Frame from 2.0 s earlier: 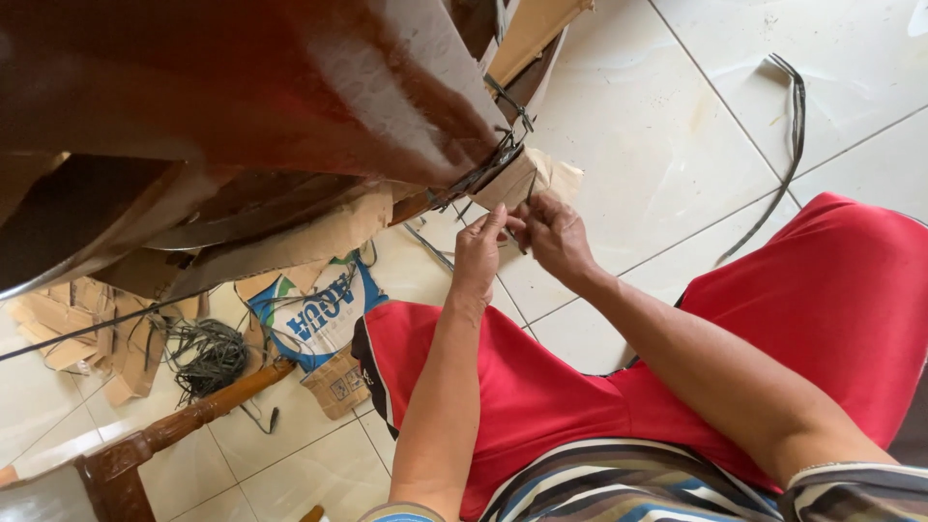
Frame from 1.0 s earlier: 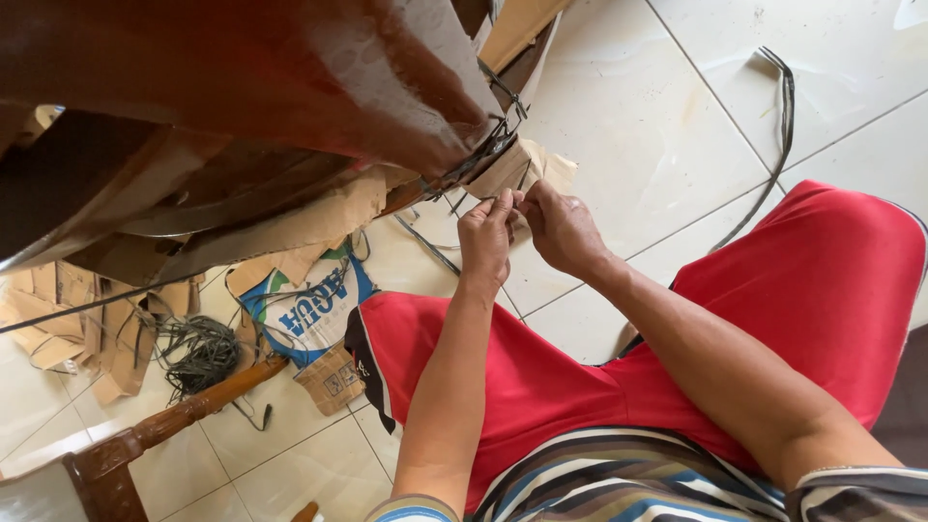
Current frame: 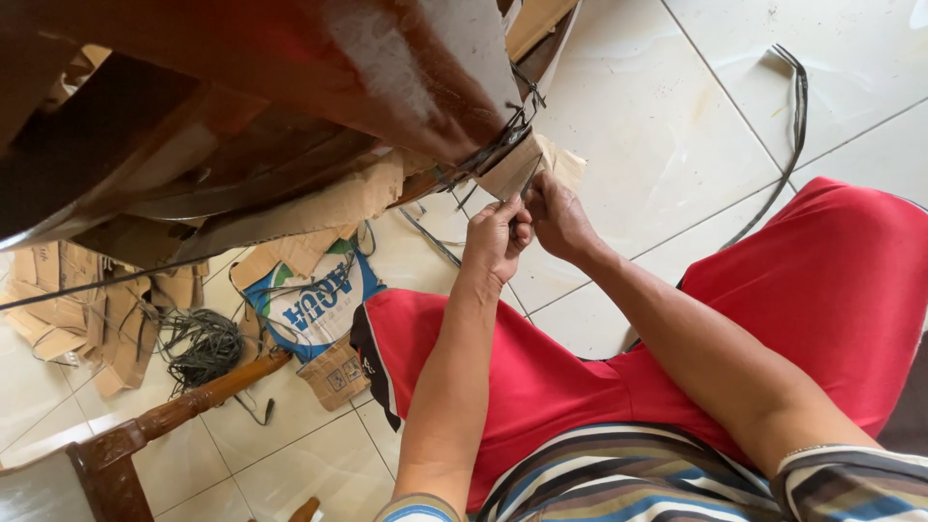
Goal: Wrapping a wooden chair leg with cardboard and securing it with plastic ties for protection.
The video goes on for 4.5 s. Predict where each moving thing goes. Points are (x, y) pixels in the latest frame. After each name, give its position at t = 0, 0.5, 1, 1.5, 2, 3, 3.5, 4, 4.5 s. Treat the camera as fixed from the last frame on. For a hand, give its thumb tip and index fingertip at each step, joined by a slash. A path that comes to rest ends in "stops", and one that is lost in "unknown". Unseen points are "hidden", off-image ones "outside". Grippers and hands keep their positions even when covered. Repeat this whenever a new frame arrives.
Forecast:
thin black plastic tie: (522, 193) (524, 191) (506, 201) (507, 180) (498, 186) stops
left hand: (518, 192)/(515, 206) (520, 197)/(517, 209) (514, 210)/(520, 213) (477, 192)/(483, 195) (481, 189)/(487, 195) (496, 194)/(498, 194) (508, 196)/(506, 195) (499, 200)/(502, 197) (497, 209)/(500, 202)
right hand: (531, 195)/(528, 196) (537, 182)/(534, 182) (509, 194)/(516, 194) (531, 174)/(527, 187) (490, 213)/(493, 218) (507, 217)/(507, 225) (502, 210)/(510, 202) (522, 205)/(515, 203) (501, 213)/(501, 222)

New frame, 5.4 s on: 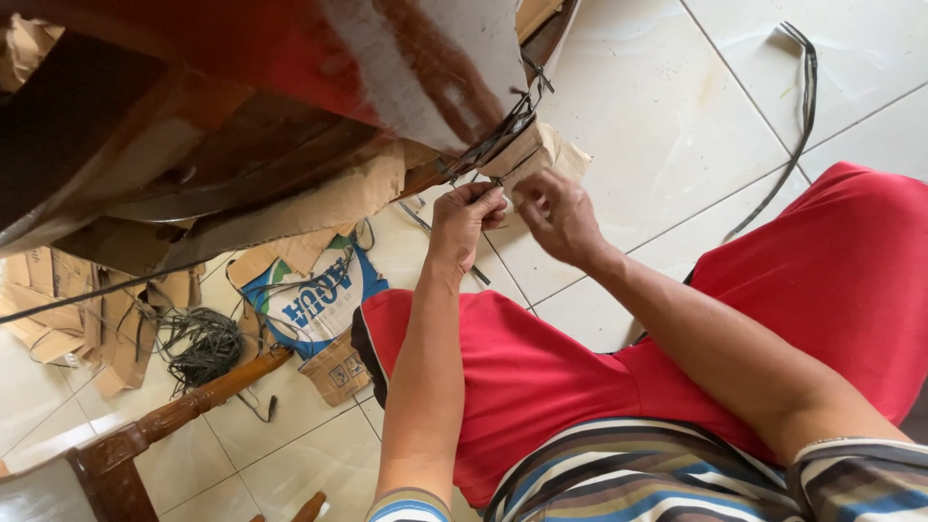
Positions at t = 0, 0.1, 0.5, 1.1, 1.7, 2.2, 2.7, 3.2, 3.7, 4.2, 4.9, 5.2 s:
thin black plastic tie: (503, 178) (503, 179) (501, 183) (507, 175) (513, 199) (491, 181) (508, 178) (506, 180) (499, 181) stops
left hand: (505, 191)/(501, 190) (504, 190)/(500, 190) (497, 195)/(501, 193) (507, 190)/(515, 203) (497, 182)/(502, 193) (468, 177)/(486, 186) (478, 172)/(492, 185) (481, 176)/(485, 180) (494, 182)/(495, 181) (486, 189)/(487, 186) (499, 190)/(497, 191) (496, 185)/(499, 189)
right hand: (517, 201)/(517, 198) (507, 187)/(510, 185) (504, 201)/(502, 196) (501, 209)/(497, 211) (524, 221)/(523, 223) (489, 224)/(489, 222) (535, 189)/(523, 188) (534, 194)/(522, 202) (518, 204)/(508, 203) (514, 190)/(499, 189) (500, 208)/(489, 182) (508, 201)/(505, 199)

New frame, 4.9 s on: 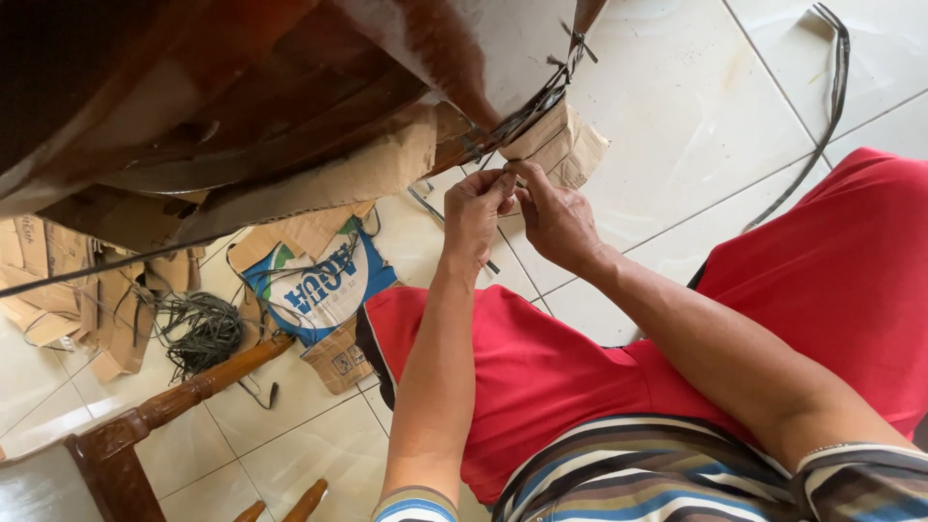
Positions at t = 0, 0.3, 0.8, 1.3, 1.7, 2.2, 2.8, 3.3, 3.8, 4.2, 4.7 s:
left hand: (518, 174)/(516, 175) (515, 169)/(517, 173) (513, 166)/(514, 173) (508, 168)/(510, 173) (515, 173)/(515, 178) (506, 175)/(509, 179) (502, 175)/(502, 174) (503, 169)/(505, 168) (504, 170)/(493, 162) (506, 171)/(483, 161) (503, 171)/(496, 162)
right hand: (519, 192)/(508, 165) (527, 185)/(523, 184) (516, 173)/(516, 184) (515, 182)/(518, 189) (512, 170)/(516, 181) (512, 165)/(513, 177) (514, 169)/(512, 176) (514, 178)/(516, 185) (519, 171)/(511, 165) (519, 173)/(515, 168) (517, 169)/(509, 172)

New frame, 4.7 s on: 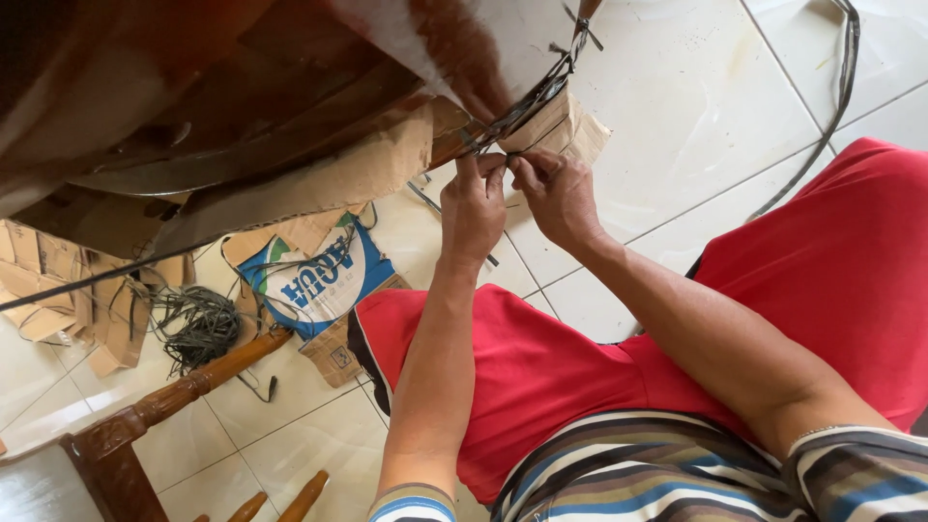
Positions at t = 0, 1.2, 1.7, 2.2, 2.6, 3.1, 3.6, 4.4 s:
left hand: (502, 163)/(495, 154) (499, 162)/(490, 153) (502, 163)/(488, 155) (496, 160)/(481, 154) (494, 159)/(481, 153) (491, 161)/(484, 155) (484, 159)/(479, 151) (484, 158)/(474, 147)

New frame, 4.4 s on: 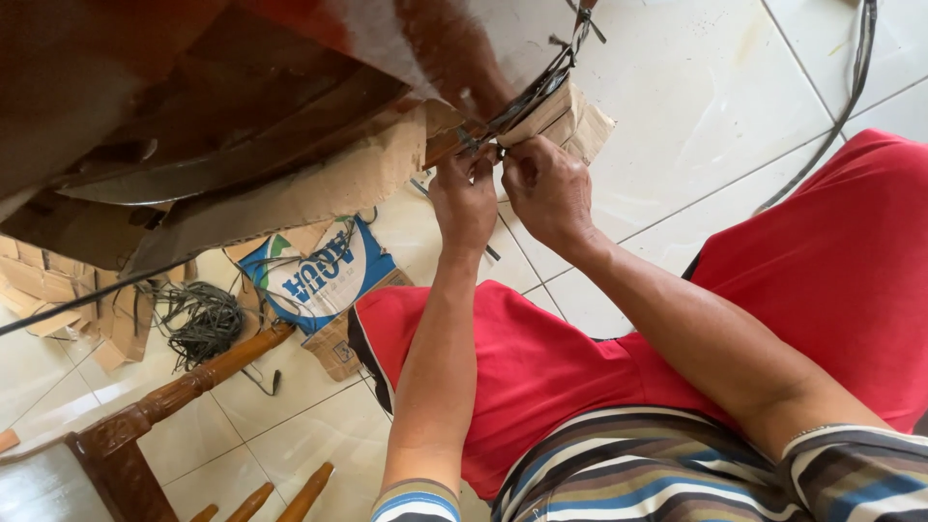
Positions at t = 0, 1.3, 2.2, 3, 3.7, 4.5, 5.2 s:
left hand: (483, 152)/(473, 141) (474, 150)/(485, 147) (495, 143)/(508, 163) (486, 137)/(501, 175) (488, 142)/(505, 172) (489, 148)/(491, 162) (485, 152)/(490, 165)
right hand: (511, 160)/(515, 160) (518, 159)/(518, 160) (509, 164)/(507, 167) (516, 156)/(510, 162) (497, 161)/(493, 167) (500, 154)/(497, 163) (519, 156)/(510, 166)

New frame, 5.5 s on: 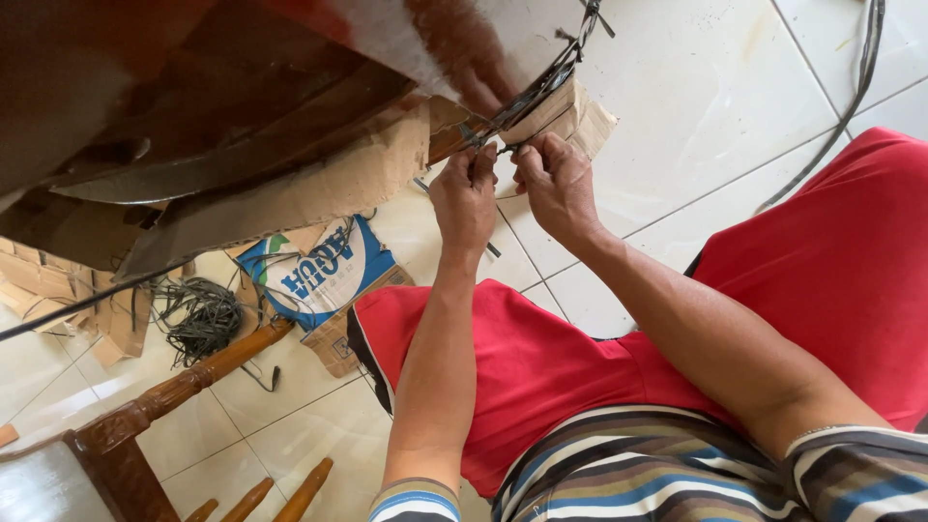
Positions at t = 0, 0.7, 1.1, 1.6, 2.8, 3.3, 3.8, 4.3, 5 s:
long black plastic strip: (861, 91) (861, 91) (861, 91) (861, 91) (603, 184) (617, 185) (616, 183) (606, 179) (603, 175)
left hand: (490, 149)/(494, 162) (503, 168)/(509, 176) (506, 164)/(512, 175) (562, 224)/(546, 216) (618, 161)/(621, 170) (650, 186)/(635, 193) (618, 167)/(615, 168) (611, 168)/(608, 173) (610, 167)/(610, 171)
right hand: (525, 151)/(514, 162) (508, 156)/(508, 162) (514, 151)/(516, 161) (737, 88)/(762, 69) (636, 219)/(627, 223) (644, 155)/(635, 157) (630, 162)/(619, 161) (617, 156)/(608, 157) (621, 146)/(623, 152)

